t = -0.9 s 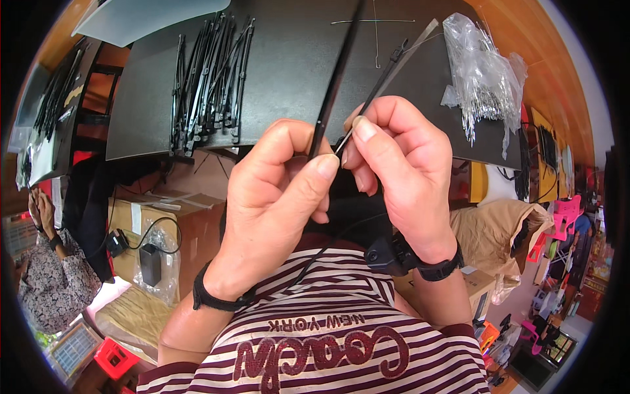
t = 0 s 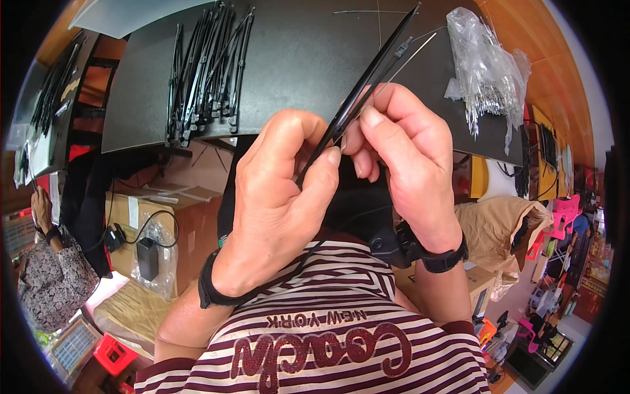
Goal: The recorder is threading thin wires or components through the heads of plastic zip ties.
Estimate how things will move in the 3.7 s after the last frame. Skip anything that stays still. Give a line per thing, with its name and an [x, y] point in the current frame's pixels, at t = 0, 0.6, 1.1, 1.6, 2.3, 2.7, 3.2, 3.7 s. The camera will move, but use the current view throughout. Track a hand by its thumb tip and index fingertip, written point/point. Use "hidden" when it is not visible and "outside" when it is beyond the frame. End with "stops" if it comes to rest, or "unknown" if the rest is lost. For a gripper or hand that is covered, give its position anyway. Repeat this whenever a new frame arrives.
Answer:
black folding rib with thin wire: [337, 128] [329, 129] [283, 134] [214, 112] [235, 62] hidden hidden hidden
bundle of black ribs: [208, 74] [208, 74] [208, 74] [208, 74] [202, 67] [206, 58] [203, 76] [203, 76]
left hand: [329, 158]/[323, 146] [320, 150]/[321, 149] [288, 156]/[297, 154] [200, 150]/[219, 127] [184, 97]/[166, 75] [195, 88]/[176, 69] [237, 189]/[236, 194] [242, 345]/[229, 308]
right hand: [367, 109]/[353, 114] [347, 121]/[357, 134] [304, 146]/[318, 147] [218, 79]/[237, 114] [225, 32]/[253, 47] [247, 45]/[260, 44] [267, 116]/[270, 107] [520, 179]/[498, 151]

